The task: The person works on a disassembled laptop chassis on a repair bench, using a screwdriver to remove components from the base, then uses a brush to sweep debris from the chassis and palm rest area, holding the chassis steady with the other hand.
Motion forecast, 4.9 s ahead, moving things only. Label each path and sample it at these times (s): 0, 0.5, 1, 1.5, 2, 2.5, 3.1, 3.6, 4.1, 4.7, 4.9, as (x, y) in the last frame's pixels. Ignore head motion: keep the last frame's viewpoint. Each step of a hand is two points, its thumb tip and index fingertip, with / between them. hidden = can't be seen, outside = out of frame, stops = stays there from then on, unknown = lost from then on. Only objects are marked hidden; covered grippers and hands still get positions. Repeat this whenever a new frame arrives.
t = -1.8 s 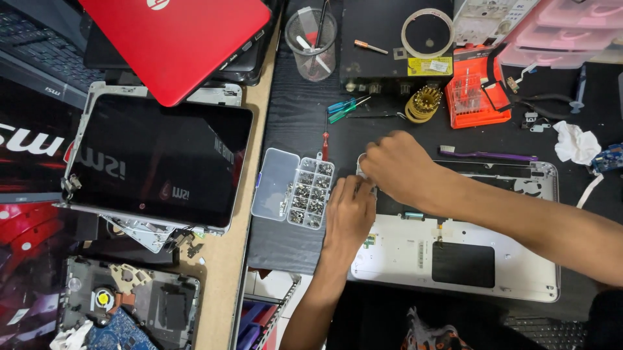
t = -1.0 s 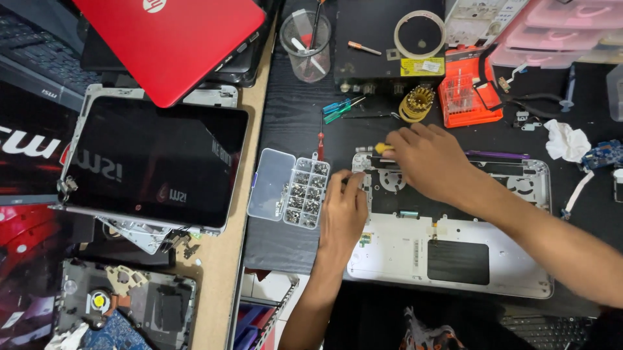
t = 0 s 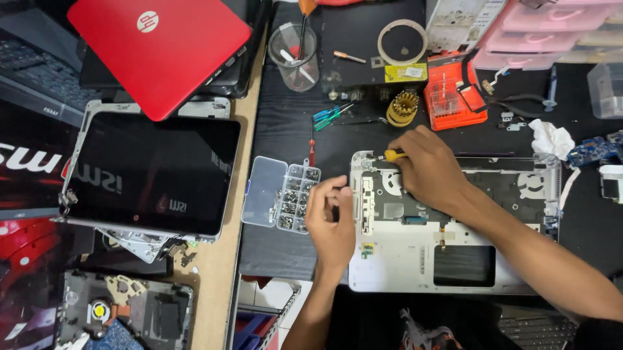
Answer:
silver laptop palm rest chassis: (454, 222) (491, 244) (622, 295) outside outside outside outside (523, 221) (494, 212) (467, 205) (458, 208)
yellow and black screwdriver: (394, 156) (470, 155) outside outside outside outside outside (522, 112) (468, 129) (406, 137) (394, 142)
left hand: (346, 191)/(345, 180) (369, 219)/(424, 201) (577, 314)/(602, 222) outside outside outside outside (426, 142)/(455, 105) (374, 137)/(399, 114) (367, 150)/(368, 142) (361, 157)/(363, 150)
right hand: (394, 157)/(391, 153) (485, 155)/(458, 152) outside/(608, 148) outside outside outside outside/(617, 97) (501, 98)/(501, 108) (461, 114)/(457, 125) (411, 136)/(407, 133) (400, 142)/(396, 137)

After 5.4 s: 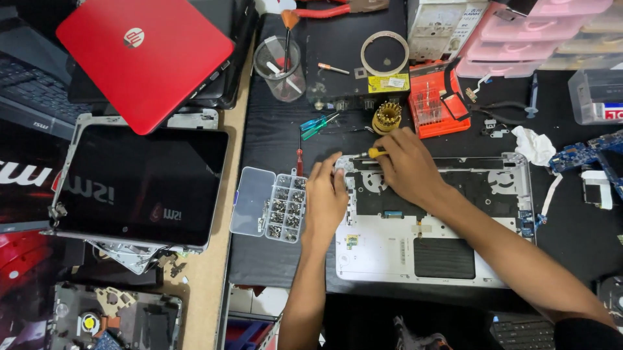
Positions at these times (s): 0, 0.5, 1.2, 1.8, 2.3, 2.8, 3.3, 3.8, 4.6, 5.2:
silver laptop palm rest chassis: (435, 220) (433, 218) (433, 231) (429, 234) (421, 227) (436, 233) stops
yellow and black screwdriver: (377, 153) (380, 152) (439, 144) (456, 147) (560, 171) (422, 160) (369, 170) (359, 172) hidden hidden
left hand: (336, 170)/(338, 152) (335, 174)/(337, 156) (339, 191)/(337, 189) (336, 189)/(338, 187) (328, 187)/(331, 183) (342, 188)/(347, 185) (341, 189)/(348, 180) stops
right hand: (381, 153)/(377, 149) (378, 155)/(374, 139) (441, 145)/(451, 136) (458, 147)/(471, 137) (572, 167)/(581, 168) (428, 158)/(437, 149) (365, 174)/(371, 161) (360, 173)/(359, 160) (351, 185)/(356, 177) (357, 185)/(359, 177)

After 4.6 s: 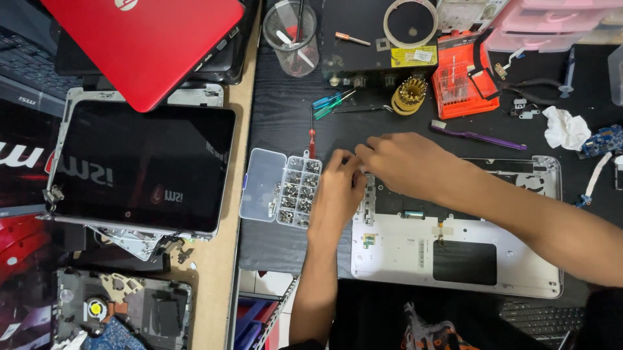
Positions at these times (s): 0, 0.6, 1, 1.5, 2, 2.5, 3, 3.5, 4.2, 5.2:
silver laptop palm rest chassis: (457, 222) (456, 221) (460, 222) (464, 225) (463, 226) (466, 231) (464, 229) (462, 227) (459, 224) (458, 223)
yellow and black screwdriver: hidden hidden (398, 146) (418, 147) (417, 144) (412, 146) (408, 128) stops
purple toothbrush: (479, 137) (479, 137) (479, 137) (479, 137) (479, 137) (479, 137) (476, 135) (395, 161) (387, 155) (400, 145)
left hand: (358, 176)/(364, 165) (358, 178)/(361, 164) (358, 175)/(366, 167) (366, 169)/(370, 166) (360, 175)/(369, 165) (349, 156)/(351, 154) (367, 165)/(368, 158) (348, 170)/(357, 156) (354, 179)/(356, 159) (353, 181)/(356, 154)
right hand: (370, 170)/(375, 162) (377, 170)/(379, 162) (386, 149)/(389, 141) (411, 147)/(405, 136) (418, 148)/(406, 133) (422, 148)/(408, 135) (475, 138)/(479, 127) (408, 156)/(404, 159) (406, 150)/(407, 156) (416, 138)/(418, 145)

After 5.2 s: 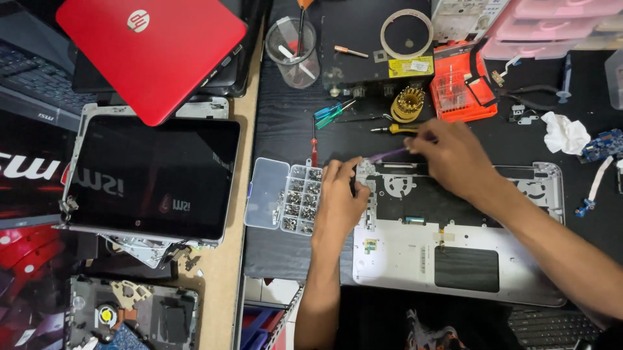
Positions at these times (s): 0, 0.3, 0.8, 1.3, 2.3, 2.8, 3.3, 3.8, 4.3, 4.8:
purple toothbrush: (401, 152) (402, 151) (393, 161) (401, 154) (397, 169) (394, 164) (381, 177) (378, 199) (380, 196) (383, 175)
right hand: (416, 145)/(418, 151) (423, 143)/(422, 150) (413, 151)/(404, 158) (421, 150)/(416, 153) (416, 182)/(405, 174) (417, 167)/(408, 168) (400, 172)/(408, 176) (391, 196)/(408, 202) (391, 195)/(402, 197) (395, 171)/(408, 173)

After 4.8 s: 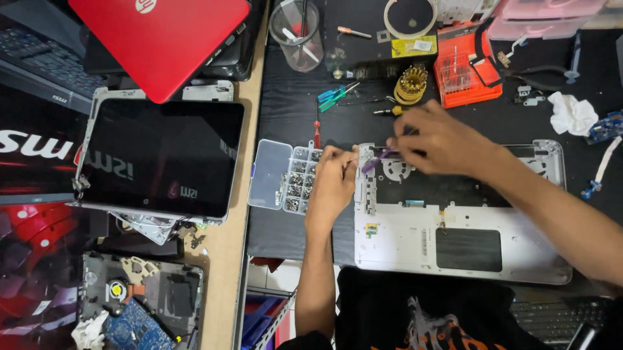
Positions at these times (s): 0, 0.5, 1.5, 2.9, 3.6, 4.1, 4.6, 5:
purple toothbrush: (384, 154) (381, 162) (384, 159) (371, 226) (379, 247) (390, 210) (396, 228) (394, 216)
right hand: (397, 151)/(409, 153) (393, 163)/(405, 163) (394, 157)/(408, 159) (380, 222)/(387, 224) (387, 246)/(397, 247) (403, 209)/(409, 206) (406, 228)/(420, 229) (403, 221)/(411, 220)

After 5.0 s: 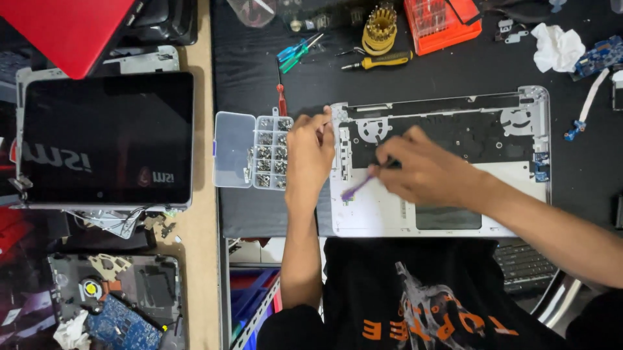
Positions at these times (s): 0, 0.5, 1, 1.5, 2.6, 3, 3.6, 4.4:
purple toothbrush: (368, 179) (365, 184) (368, 179) (380, 179) (416, 189) (396, 222) (407, 211) (443, 176)
left hand: (326, 125)/(329, 115) (327, 125)/(330, 114) (327, 127)/(329, 114) (327, 127)/(330, 117) (358, 135)/(366, 106) (367, 129)/(366, 108) (381, 164)/(380, 112) (380, 198)/(384, 114)
right hand: (377, 183)/(386, 181) (376, 184)/(383, 185) (378, 182)/(383, 181) (394, 180)/(401, 182) (438, 198)/(428, 193) (416, 230)/(405, 225) (425, 221)/(415, 213) (456, 185)/(449, 175)

